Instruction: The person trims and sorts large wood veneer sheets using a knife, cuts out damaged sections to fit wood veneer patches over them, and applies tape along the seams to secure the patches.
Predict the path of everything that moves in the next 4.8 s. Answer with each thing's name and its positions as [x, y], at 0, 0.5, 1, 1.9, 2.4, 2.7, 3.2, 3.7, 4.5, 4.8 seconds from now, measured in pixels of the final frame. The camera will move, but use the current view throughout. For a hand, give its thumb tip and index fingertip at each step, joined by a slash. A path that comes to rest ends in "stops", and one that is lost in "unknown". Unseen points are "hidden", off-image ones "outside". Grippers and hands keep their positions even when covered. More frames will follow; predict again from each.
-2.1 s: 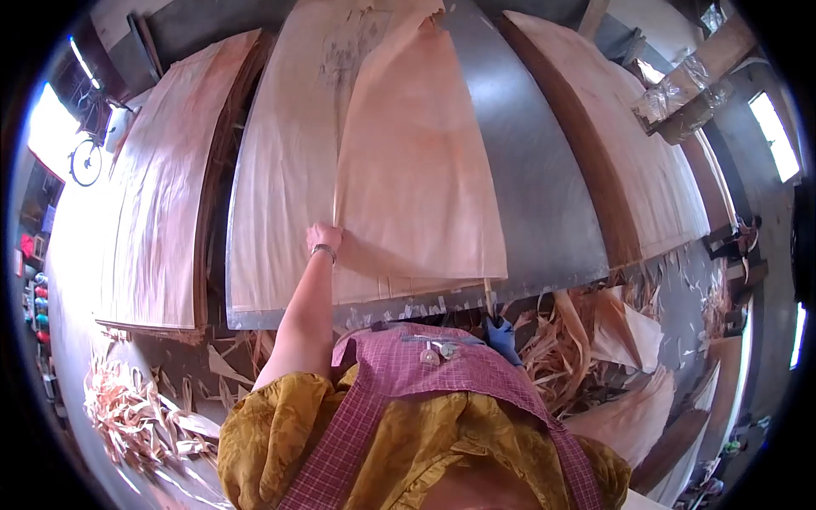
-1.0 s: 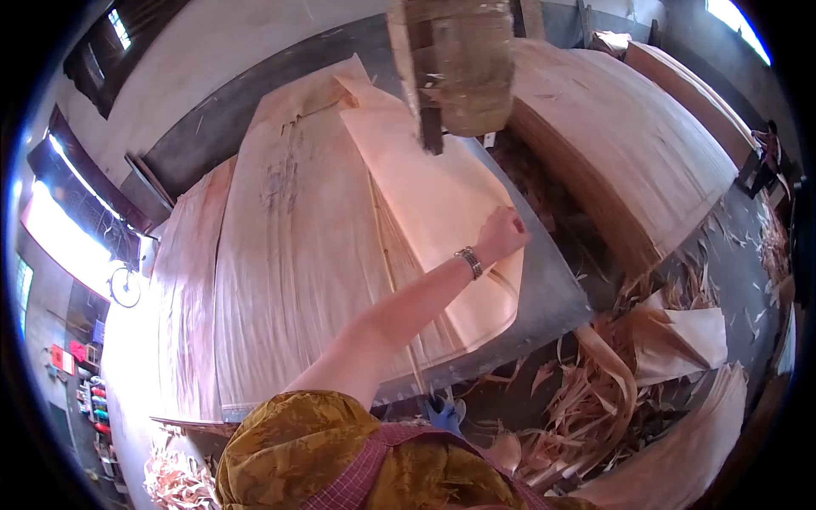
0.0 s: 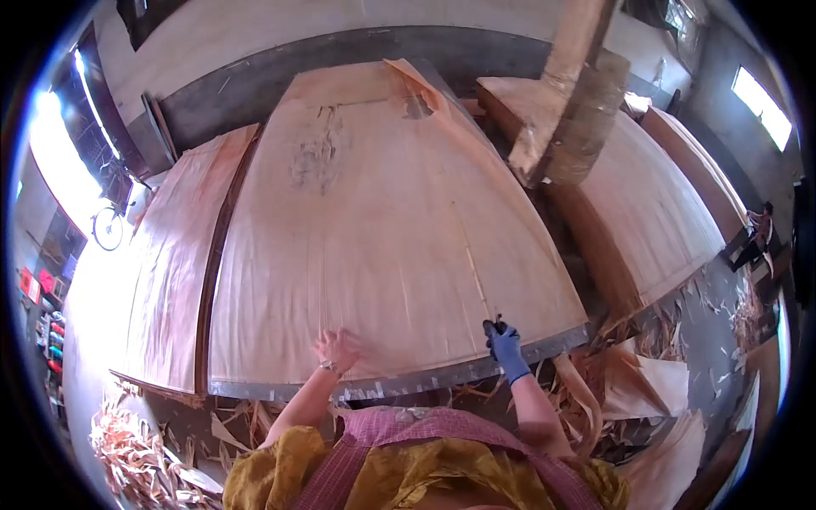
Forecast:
large veneer sheet with holes: [376, 217] [376, 217] [376, 217] [369, 218] [365, 218] [366, 218] [367, 218] [368, 222] [389, 228] [389, 228]
long thin bamboo stick: [468, 255] [493, 201] [501, 243] [460, 234] [456, 228] [456, 228] [469, 234] [484, 213] [650, 254] [650, 254]
small dark knife: [497, 324] [527, 294] [523, 323] [491, 339] [491, 339] [491, 338] [505, 341] [507, 347] [638, 337] [601, 360]
left hand: [363, 353]/[346, 327] [357, 357]/[340, 330] [355, 358]/[338, 333] [261, 372]/[267, 378] [258, 366]/[265, 373] [258, 364]/[264, 374] [255, 365]/[264, 374] [259, 366]/[257, 370] [538, 332]/[532, 308] [535, 336]/[528, 310]
right hand: [486, 323]/[488, 334] [513, 295]/[518, 307] [513, 322]/[522, 328] [473, 344]/[495, 340] [479, 343]/[493, 344] [478, 343]/[494, 343] [494, 340]/[507, 348] [495, 343]/[506, 352] [635, 343]/[641, 339] [602, 361]/[601, 362]

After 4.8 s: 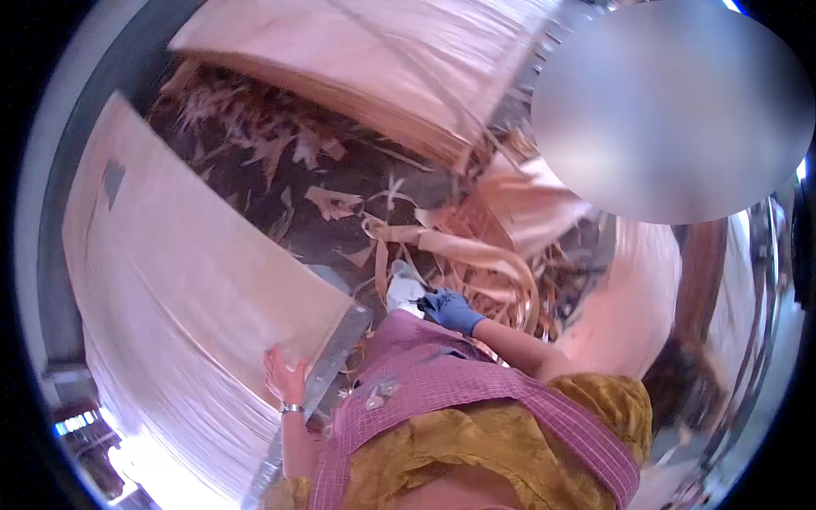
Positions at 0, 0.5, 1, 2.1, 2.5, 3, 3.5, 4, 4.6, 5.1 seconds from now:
small dark knife: [423, 303] [403, 155] [274, 77] [148, 84] [148, 67] [148, 54] [158, 39] [158, 45] [124, 98] [103, 145]
left hand: [305, 363]/[276, 345] [285, 349]/[262, 341] [238, 260]/[214, 283] [125, 121]/[115, 131] [116, 105]/[109, 110] [112, 84]/[108, 85] [125, 64]/[123, 64] [130, 70]/[129, 71] [87, 128]/[84, 133] [89, 129]/[86, 136]
right hand: [424, 308]/[428, 301] [398, 159]/[402, 157] [272, 78]/[274, 78] [150, 81]/[147, 88] [147, 66]/[149, 69] [146, 54]/[149, 55] [157, 39]/[160, 39] [156, 46]/[159, 46] [129, 85]/[128, 87] [103, 142]/[104, 145]

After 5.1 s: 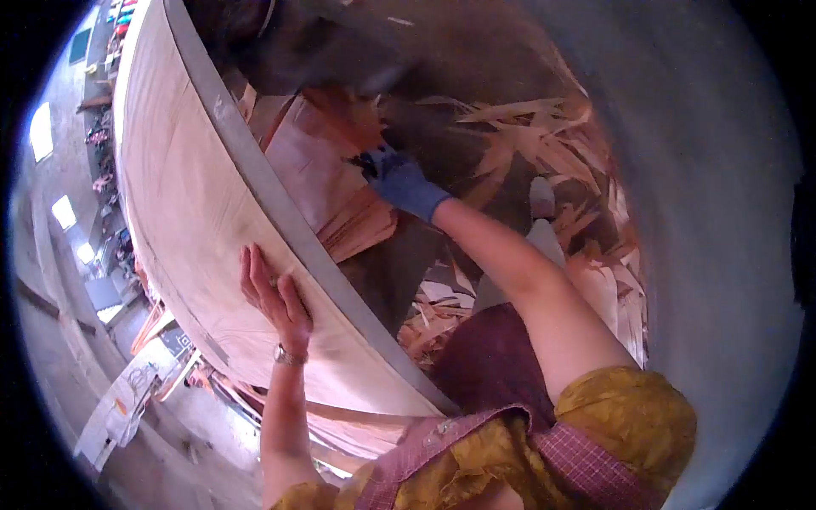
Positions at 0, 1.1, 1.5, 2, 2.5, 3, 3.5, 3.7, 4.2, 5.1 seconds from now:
small dark knife: [363, 162] [311, 103] [291, 138] [333, 141] [381, 148] [433, 157] [498, 226] [524, 256] [578, 326] hidden
veneer patch piece with knot hole: [325, 166] [325, 166] [307, 166] [332, 166] [356, 154] [361, 160] [386, 158] [415, 178] [541, 286] outside
left hand: [282, 275]/[253, 248] [281, 276]/[254, 251] [282, 278]/[255, 253] [282, 281]/[257, 255] [279, 280]/[254, 254] [283, 278]/[256, 252] [284, 282]/[256, 255] [284, 285]/[255, 258] [541, 280]/[576, 237] outside
right hand: [367, 174]/[369, 159] [302, 122]/[318, 89] [289, 143]/[293, 120] [332, 118]/[333, 106] [411, 108]/[411, 93] [425, 169]/[432, 143] [457, 147]/[465, 133] [496, 197]/[506, 176] [577, 329]/[583, 315] outside

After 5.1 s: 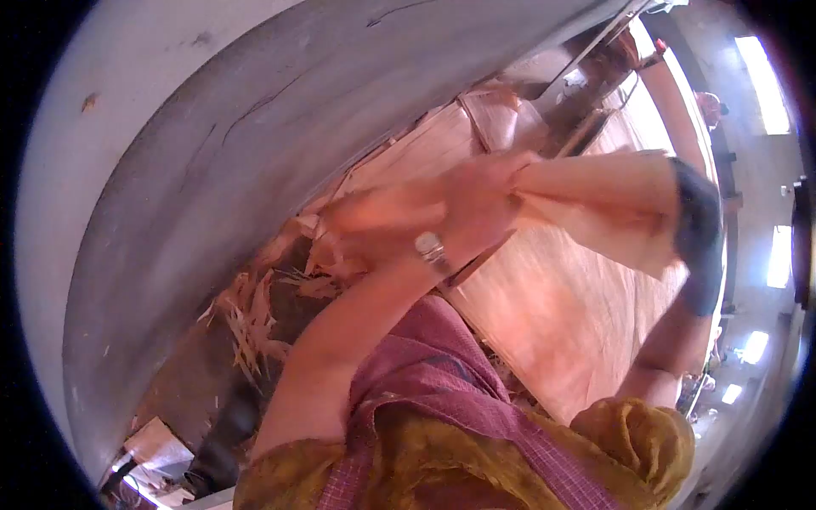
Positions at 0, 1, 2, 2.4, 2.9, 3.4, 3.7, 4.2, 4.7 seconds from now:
small dark knife: hidden [353, 258] [334, 325] [313, 272] [314, 281] [289, 314] [246, 355] [173, 420] hidden
veneer patch piece with knot hole: [523, 204] [374, 200] [369, 233] [344, 228] [332, 233] [301, 260] [260, 302] [260, 461] outside
left hand: [523, 189]/[530, 166] [323, 290]/[326, 296] [315, 288]/[315, 289] [316, 296]/[316, 297] [327, 299]/[313, 293] [306, 325]/[302, 318] [264, 368]/[262, 363] [273, 494]/[266, 490] outside
right hand: [659, 201]/[656, 169] [362, 264]/[352, 245] [338, 327]/[334, 314] [302, 284]/[315, 266] [309, 287]/[321, 286] [286, 317]/[294, 313] [245, 357]/[252, 353] [183, 432]/[174, 425] unknown

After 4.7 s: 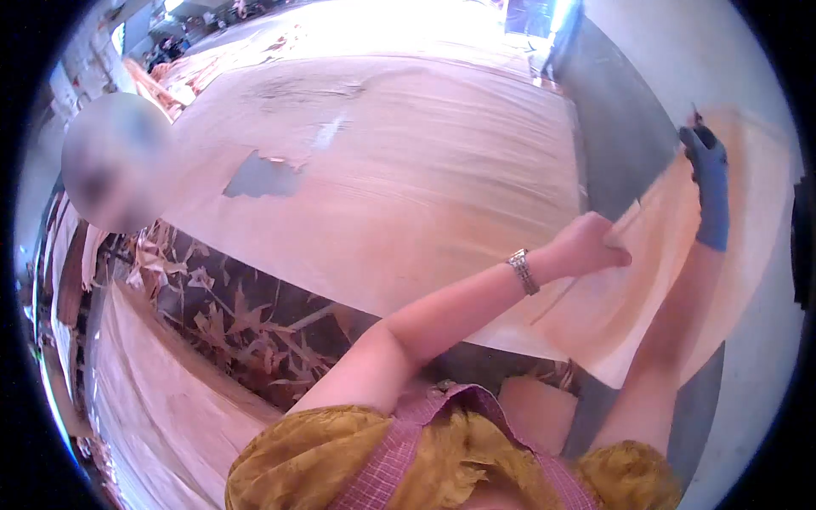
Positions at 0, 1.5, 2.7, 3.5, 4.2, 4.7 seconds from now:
small dark knife: [699, 125] [302, 124] [299, 131] [292, 124] [286, 124] [306, 164]
veneer patch piece with knot hole: [663, 261] [337, 98] [304, 115] [291, 119] [299, 119] [299, 119]
left hand: [620, 258]/[605, 251] [240, 94]/[244, 96] [221, 111]/[221, 114] [212, 114]/[211, 117] [222, 115]/[219, 106] [202, 140]/[199, 132]
right hand: [681, 128]/[682, 135] [295, 132]/[314, 109] [296, 128]/[312, 119] [288, 125]/[301, 117] [283, 126]/[294, 117] [302, 166]/[313, 156]

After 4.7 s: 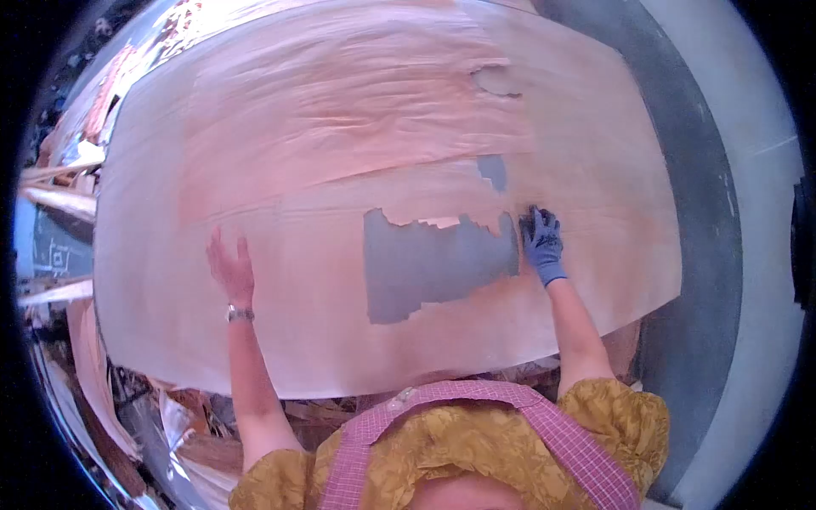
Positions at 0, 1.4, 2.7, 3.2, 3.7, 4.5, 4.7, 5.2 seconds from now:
small dark knife: [530, 221] [227, 467] [142, 411] [170, 426] [149, 412] [71, 334] [76, 328] [99, 208]
folded veneer offcut: hidden [168, 443] [168, 443] [163, 431] [107, 441] [74, 318] [69, 293] [88, 235]
left hand: [240, 241]/[215, 228] [273, 496]/[275, 495] [153, 454]/[155, 455] [146, 431]/[148, 431] [127, 432]/[128, 426] [57, 325]/[63, 314] [52, 284]/[59, 271] [57, 245]/[66, 225]
right hand: [522, 223]/[533, 205] [228, 471]/[224, 463] [144, 414]/[144, 411] [170, 429]/[172, 427] [87, 397]/[84, 397] [71, 328]/[64, 318] [75, 323]/[67, 311] [98, 198]/[84, 178]

